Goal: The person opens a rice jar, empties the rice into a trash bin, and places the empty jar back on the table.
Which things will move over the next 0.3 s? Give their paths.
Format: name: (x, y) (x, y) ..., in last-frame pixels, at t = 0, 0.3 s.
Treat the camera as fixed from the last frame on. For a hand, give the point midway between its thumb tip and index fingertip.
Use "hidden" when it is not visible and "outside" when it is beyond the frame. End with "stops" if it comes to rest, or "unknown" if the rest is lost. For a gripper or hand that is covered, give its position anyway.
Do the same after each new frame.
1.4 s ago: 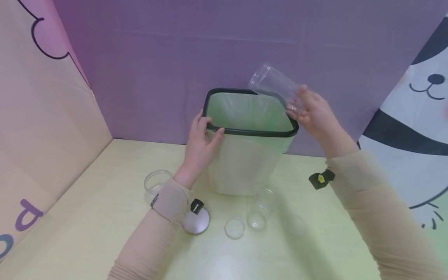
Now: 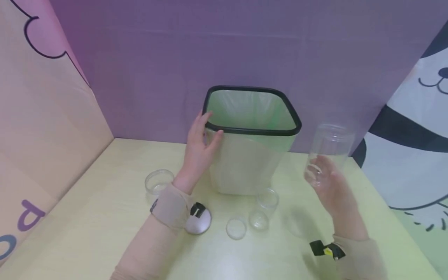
tall clear plastic rice jar: (328, 153) (325, 165)

